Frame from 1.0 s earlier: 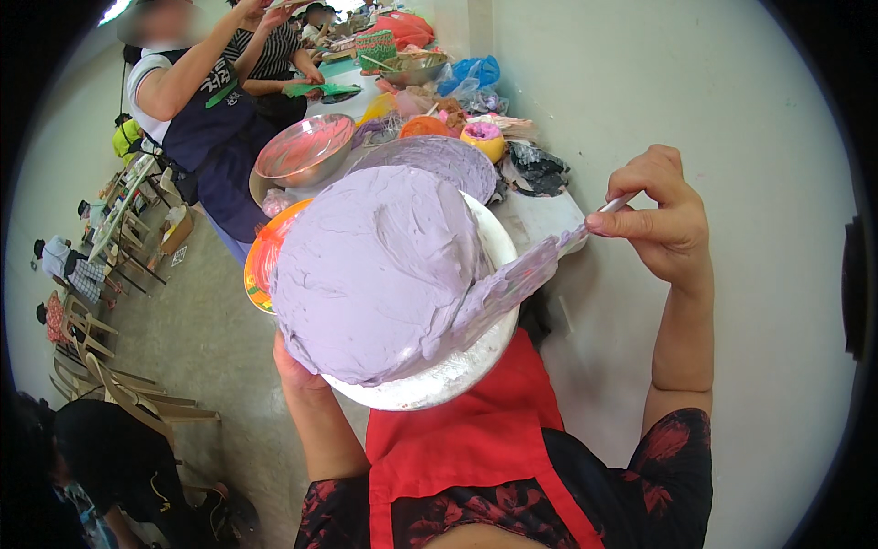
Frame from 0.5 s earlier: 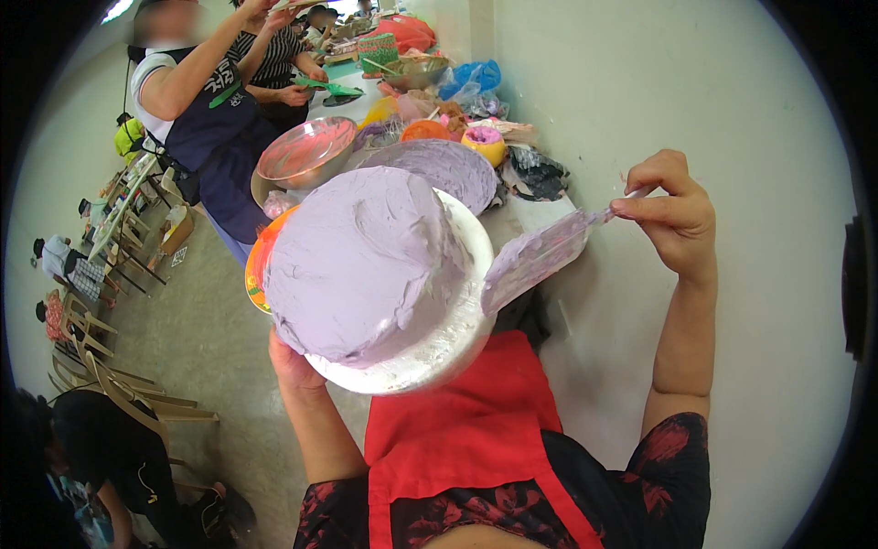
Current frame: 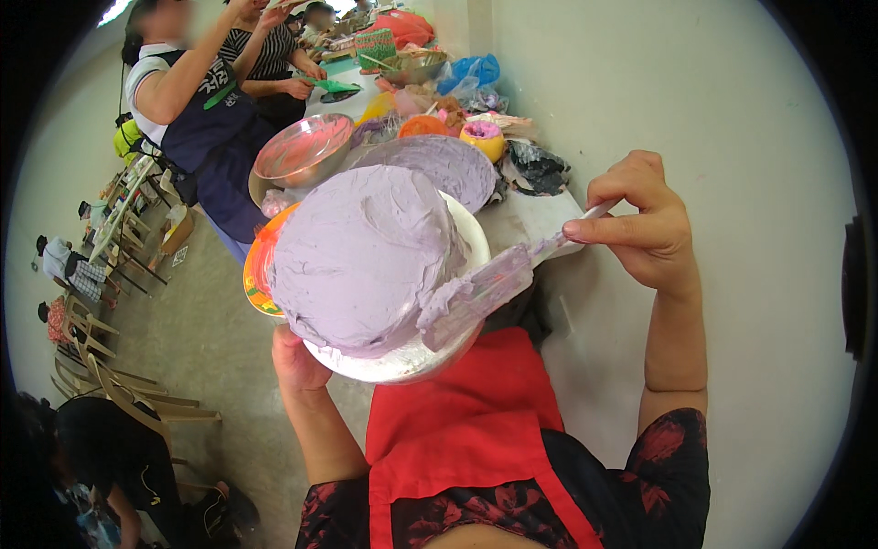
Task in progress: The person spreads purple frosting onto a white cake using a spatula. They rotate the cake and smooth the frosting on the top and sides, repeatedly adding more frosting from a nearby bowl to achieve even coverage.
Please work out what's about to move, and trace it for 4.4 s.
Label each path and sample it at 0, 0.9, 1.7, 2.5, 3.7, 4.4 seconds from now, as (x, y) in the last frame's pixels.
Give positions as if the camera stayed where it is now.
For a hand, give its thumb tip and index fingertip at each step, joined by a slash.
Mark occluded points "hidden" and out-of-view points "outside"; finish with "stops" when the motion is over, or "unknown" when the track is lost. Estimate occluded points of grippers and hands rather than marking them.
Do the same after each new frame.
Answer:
purple frosted cake on round board: (370, 270) (369, 281) (390, 288) (377, 283) (378, 296) (361, 297)
frosting-covered spatula: (509, 269) (548, 233) (511, 255) (540, 251) (508, 267) (519, 243)
left hand: (293, 330)/(312, 281) (272, 318)/(301, 283) (287, 306)/(318, 275) (281, 311)/(308, 281) (278, 320)/(302, 288) (269, 321)/(291, 289)
right hand: (599, 231)/(571, 231) (614, 212)/(598, 200) (568, 212)/(555, 210) (603, 222)/(593, 212) (590, 224)/(568, 222) (591, 223)/(578, 217)

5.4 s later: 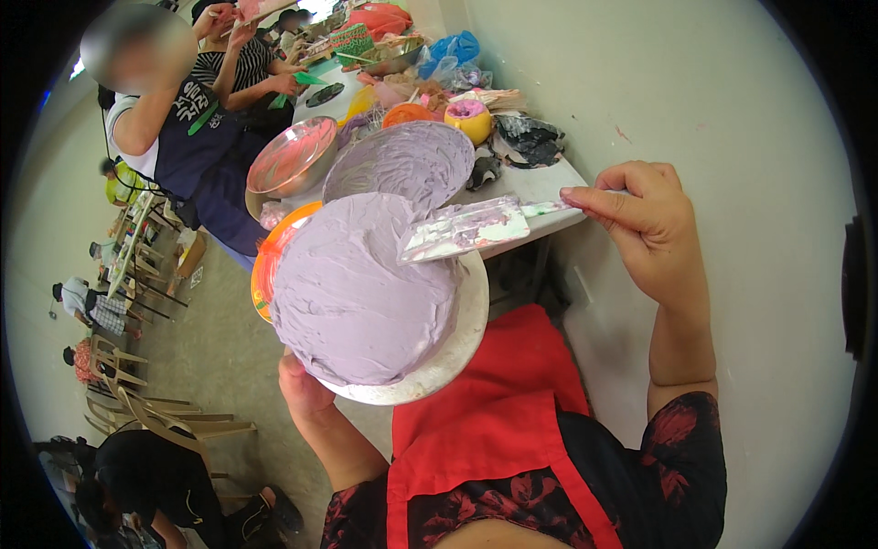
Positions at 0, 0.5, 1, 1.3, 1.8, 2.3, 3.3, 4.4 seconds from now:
purple frosted cake on round board: (372, 295) (369, 295) (361, 299) (358, 298) (363, 303) (357, 299) (362, 310) (354, 302)
frosting-covered spatula: (499, 222) (497, 264) (515, 250) (490, 281) (472, 265) (505, 256) (478, 274) (519, 273)
left hand: (294, 353)/(308, 306) (290, 355)/(306, 308) (282, 347)/(301, 310) (276, 344)/(297, 309) stops
right hand: (603, 212)/(575, 192) (602, 246)/(568, 233) (584, 237)/(570, 216) (562, 251)/(544, 238) (549, 232)/(527, 225) (580, 226)/(562, 215) (548, 237)/(530, 237) (589, 239)/(574, 240)

